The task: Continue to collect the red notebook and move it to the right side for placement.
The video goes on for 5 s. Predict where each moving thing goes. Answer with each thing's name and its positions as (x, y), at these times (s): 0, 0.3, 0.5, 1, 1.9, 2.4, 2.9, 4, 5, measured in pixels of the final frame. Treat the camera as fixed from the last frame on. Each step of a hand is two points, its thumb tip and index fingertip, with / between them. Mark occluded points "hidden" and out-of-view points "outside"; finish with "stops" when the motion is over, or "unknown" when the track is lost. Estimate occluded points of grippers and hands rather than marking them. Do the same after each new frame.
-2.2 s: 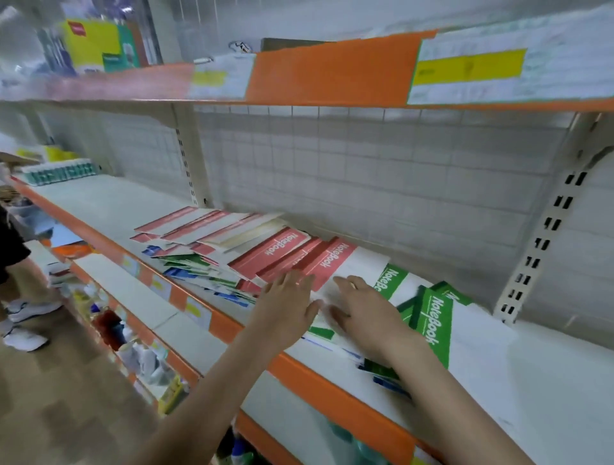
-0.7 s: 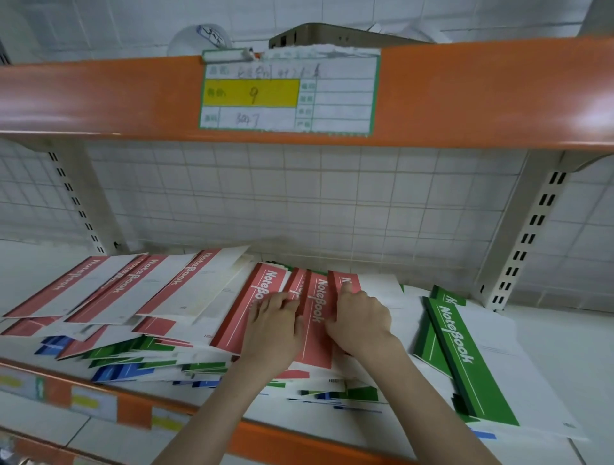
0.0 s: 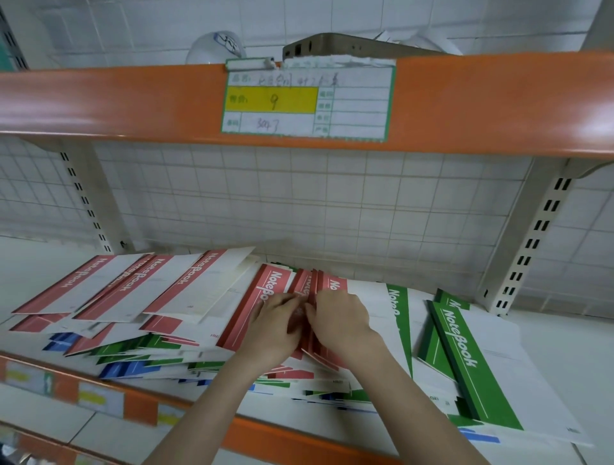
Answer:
red and white notebook bundle: (350, 324) (353, 324) (347, 321) (330, 324) (344, 281) (343, 287) (459, 361) outside outside
left hand: (301, 314)/(308, 289) (305, 326)/(306, 293) (287, 316)/(295, 282) (303, 297)/(308, 308) (332, 279)/(327, 268) (314, 273)/(314, 279) (420, 316)/(427, 325) outside outside
right hand: (310, 295)/(318, 297) (315, 302)/(324, 290) (324, 294)/(326, 268) (310, 292)/(309, 287) (367, 271)/(370, 281) (377, 283)/(375, 307) (520, 362)/(516, 391) unknown

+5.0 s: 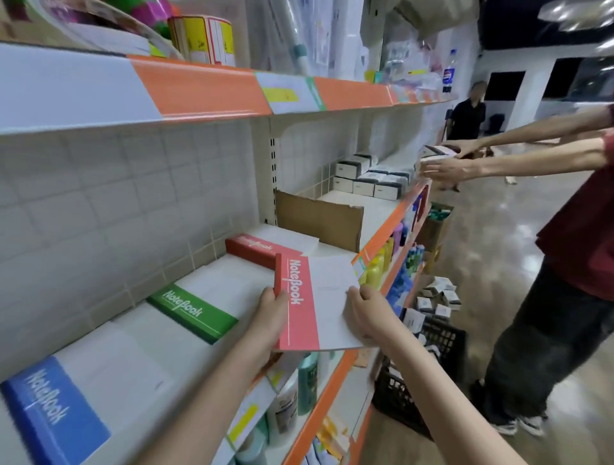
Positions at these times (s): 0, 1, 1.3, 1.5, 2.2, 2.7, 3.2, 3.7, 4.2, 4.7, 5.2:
red and white notebook bundle: (319, 302) (291, 224) (284, 226) (285, 230) (285, 234) (283, 236) (282, 237) (283, 235) (283, 235) hidden hidden
left hand: (290, 287)/(290, 294) (256, 235)/(269, 238) (253, 238)/(260, 247) (257, 238)/(261, 243) (260, 241)/(263, 246) (257, 239)/(251, 247) (251, 244)/(259, 257) (249, 243)/(232, 246) (177, 344)/(132, 343) outside unknown
right hand: (351, 285)/(355, 302) (293, 214)/(307, 218) (285, 214)/(293, 219) (285, 218)/(289, 223) (285, 222)/(285, 223) (284, 225)/(286, 231) (278, 230)/(280, 230) (261, 232)/(258, 227) (187, 333)/(163, 317) outside unknown

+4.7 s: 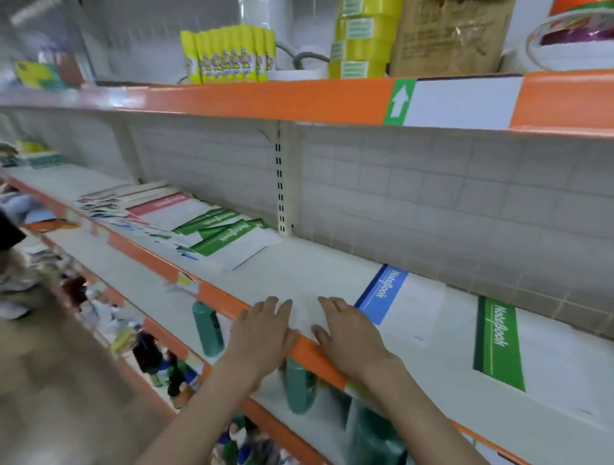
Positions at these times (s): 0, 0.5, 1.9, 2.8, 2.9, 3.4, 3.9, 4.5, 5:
red and white notebook bundle: (173, 208) (173, 208) (173, 208) (172, 211) (169, 208) (179, 211) (177, 210) (158, 199) (155, 194)
left hand: (298, 322)/(292, 290) (190, 305)/(185, 280) (138, 201)/(144, 191) (159, 201)/(164, 196) (157, 195)/(163, 195) (160, 205)/(168, 197) (163, 206)/(169, 196) (144, 183)/(155, 178) (148, 206)/(158, 188)
right hand: (312, 319)/(318, 290) (202, 295)/(210, 274) (145, 205)/(155, 199) (159, 198)/(171, 204) (156, 190)/(171, 203) (168, 193)/(178, 200) (167, 194)/(173, 202) (156, 184)/(152, 187) (143, 177)/(141, 182)

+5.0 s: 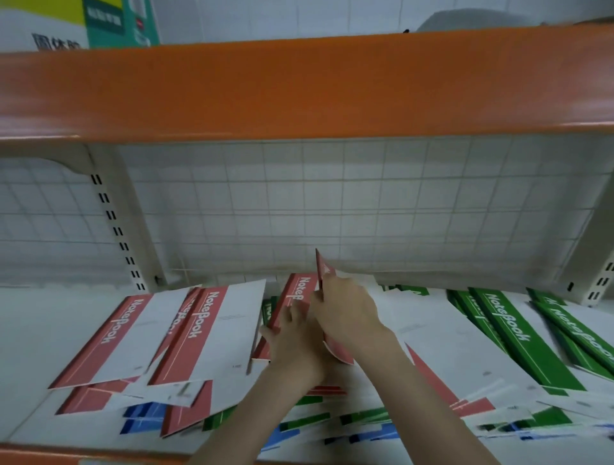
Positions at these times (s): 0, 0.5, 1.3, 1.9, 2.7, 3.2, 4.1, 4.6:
red and white notebook bundle: (341, 312) (343, 312) (341, 322) (336, 326) (334, 279) (336, 283) (594, 358) outside
left hand: (339, 344)/(318, 294) (310, 308)/(297, 280) (316, 313)/(320, 309) (308, 279)/(323, 288) (297, 269)/(299, 251) (324, 297)/(315, 279) (541, 308)/(556, 332) outside
right hand: (316, 285)/(323, 297) (330, 283)/(342, 299) (317, 297)/(331, 317) (314, 296)/(326, 319) (363, 272)/(360, 276) (363, 282)/(349, 296) outside outside

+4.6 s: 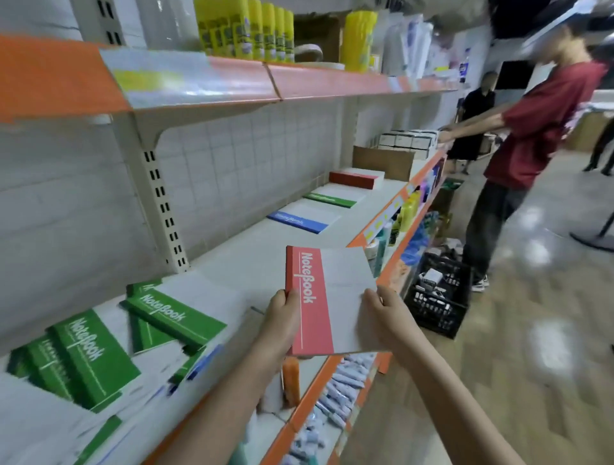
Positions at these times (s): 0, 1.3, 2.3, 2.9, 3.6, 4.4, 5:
red and white notebook bundle: (333, 301) (420, 190) (377, 161) (365, 167) (363, 171) (369, 166) (367, 168)
left hand: (295, 286)/(305, 296) (400, 185)/(404, 193) (360, 165)/(362, 168) (353, 169)/(353, 176) (349, 174)/(349, 181) (378, 184)/(359, 179) (374, 186)/(360, 180)
right hand: (367, 289)/(366, 305) (439, 188)/(442, 194) (377, 157)/(387, 160) (363, 163)/(365, 167) (362, 165)/(361, 168) (380, 182)/(361, 160) (378, 185)/(360, 163)

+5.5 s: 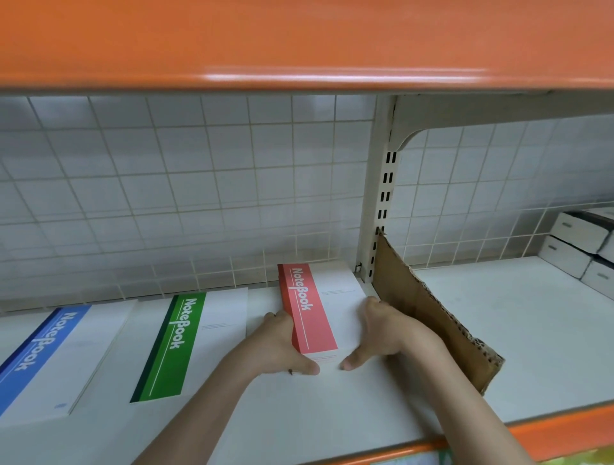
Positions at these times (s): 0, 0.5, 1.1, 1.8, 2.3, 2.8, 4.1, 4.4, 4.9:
left hand: (320, 370)/(308, 320) (326, 367)/(315, 320) (232, 332)/(215, 300) outside outside outside outside outside outside
right hand: (339, 366)/(364, 312) (340, 362)/(367, 310) (247, 323)/(259, 293) outside outside outside outside outside outside

